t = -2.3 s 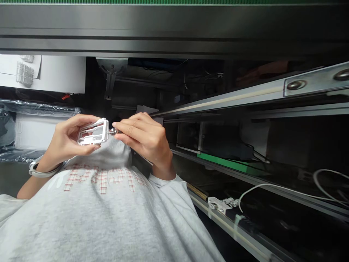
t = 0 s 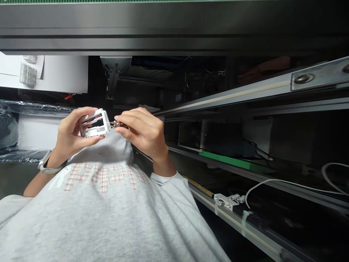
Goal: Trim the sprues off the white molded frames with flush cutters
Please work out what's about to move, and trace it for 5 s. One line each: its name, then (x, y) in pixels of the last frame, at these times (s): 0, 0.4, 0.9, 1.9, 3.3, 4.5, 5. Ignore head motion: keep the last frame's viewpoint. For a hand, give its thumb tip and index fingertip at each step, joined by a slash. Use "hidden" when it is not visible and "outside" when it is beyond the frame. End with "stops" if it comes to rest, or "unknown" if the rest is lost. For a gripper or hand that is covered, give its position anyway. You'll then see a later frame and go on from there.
flush cutters with beige handles: (118, 124) (117, 128) (118, 130) (115, 130) (121, 121) (132, 128) (137, 126)
white molded plastic frame: (95, 124) (97, 129) (98, 130) (95, 131) (114, 142) (124, 143) (104, 121)
left hand: (106, 139)/(97, 111) (107, 146)/(102, 117) (107, 145)/(102, 115) (105, 147)/(99, 118) (113, 150)/(121, 136) (121, 147)/(131, 134) (111, 129)/(111, 109)
right hand: (113, 130)/(114, 122) (111, 135)/(111, 124) (113, 137)/(114, 126) (111, 136)/(110, 126) (117, 125)/(116, 121) (131, 118)/(124, 130) (138, 115)/(128, 124)

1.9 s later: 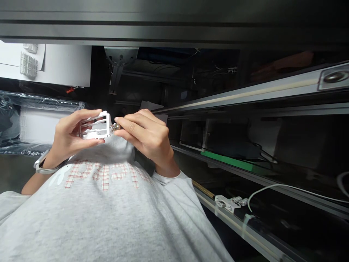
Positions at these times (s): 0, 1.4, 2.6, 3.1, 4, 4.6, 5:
flush cutters with beige handles: (118, 127) (125, 117) (136, 126) (141, 123) (133, 128) (145, 132) (147, 136)
white molded plastic frame: (96, 127) (117, 140) (127, 141) (106, 116) (111, 114) (112, 118) (114, 120)
left hand: (106, 144)/(101, 113) (114, 147)/(124, 134) (124, 145)/(134, 132) (113, 125)/(114, 104) (120, 131)/(114, 98) (121, 130)/(112, 103) (123, 129)/(114, 105)
right hand: (113, 133)/(112, 123) (120, 122)/(119, 117) (136, 115)/(127, 127) (143, 111)/(132, 120) (125, 134)/(128, 129) (140, 139)/(148, 129) (142, 141)/(150, 133)

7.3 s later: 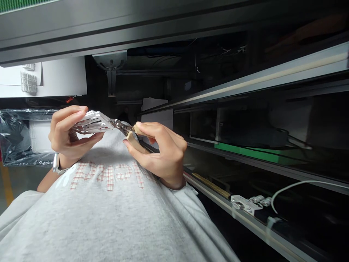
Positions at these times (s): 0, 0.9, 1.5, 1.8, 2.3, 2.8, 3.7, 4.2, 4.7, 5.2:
flush cutters with beige handles: (130, 132) (128, 134) (123, 131) (123, 131) (125, 132) (128, 137) (133, 139) (137, 140) (144, 136) (139, 122)
white molded plastic frame: (93, 123) (87, 120) (86, 119) (86, 119) (88, 120) (91, 124) (95, 125) (99, 127) (98, 126) (103, 131)
left hand: (105, 129)/(84, 110) (100, 128)/(74, 107) (98, 125)/(73, 108) (99, 125)/(73, 108) (99, 126)/(75, 109) (102, 128)/(79, 111) (107, 131)/(85, 117) (108, 131)/(91, 117) (106, 130)/(89, 116) (108, 149)/(109, 119)
right hand: (127, 136)/(133, 129) (122, 139)/(128, 127) (122, 136)/(122, 127) (121, 135)/(124, 129) (122, 136)/(125, 130) (120, 147)/(129, 133) (128, 143)/(134, 136) (132, 143)/(137, 136) (132, 147)/(144, 132) (118, 133)/(132, 117)

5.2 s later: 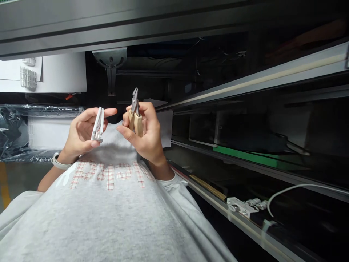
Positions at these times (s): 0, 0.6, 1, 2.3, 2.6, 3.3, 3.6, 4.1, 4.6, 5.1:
flush cutters with beige handles: (135, 116) (133, 117) (129, 117) (104, 103) (106, 103) (113, 113) (112, 114) (114, 107) (97, 123) (122, 121)
white molded plastic frame: (98, 125) (99, 120) (97, 120) (90, 112) (49, 89) (48, 84) (48, 86) (51, 90) stops
left hand: (103, 143)/(105, 113) (103, 140)/(107, 114) (105, 142)/(109, 117) (102, 128)/(100, 116) (61, 94)/(54, 93) (55, 87)/(50, 87) (55, 89)/(47, 90) (62, 95)/(46, 94) (64, 134)/(61, 135) (54, 129)/(46, 130)
right hand: (113, 127)/(128, 112) (98, 137)/(104, 105) (92, 141)/(100, 110) (86, 122)/(91, 106) (91, 113)/(98, 104) (104, 119)/(107, 114) (103, 120)/(106, 115) (104, 115)/(108, 108) (93, 130)/(96, 127) (118, 127)/(121, 124)

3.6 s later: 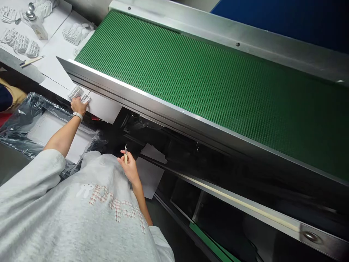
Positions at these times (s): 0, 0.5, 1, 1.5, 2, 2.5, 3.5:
flush cutters with beige handles: (126, 156) (132, 154) (109, 155) (125, 156) (120, 155) (121, 157) (143, 187)
small silvery insert plates: hidden hidden hidden hidden (60, 121) (62, 122) outside
left hand: (87, 102)/(81, 98) (90, 110)/(79, 102) (68, 137)/(65, 137) (60, 125)/(51, 122) (60, 119)/(53, 118) (65, 120)/(59, 120) unknown
right hand: (117, 158)/(120, 152) (122, 156)/(126, 149) (103, 159)/(105, 155) (119, 159)/(122, 157) (114, 157)/(118, 156) (116, 159)/(120, 158) (137, 188)/(143, 180)

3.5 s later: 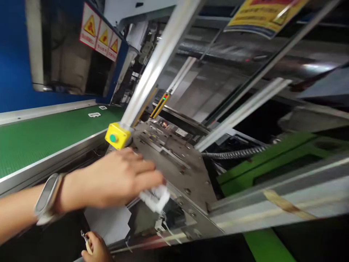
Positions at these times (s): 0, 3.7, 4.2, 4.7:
flush cutters with beige handles: (87, 243) (106, 237) (96, 235) (76, 207)
small silvery insert plates: (155, 196) (153, 139) stops
right hand: (84, 256)/(82, 239) (106, 246)/(102, 235) (98, 242)/(93, 234) (68, 210)/(68, 201)

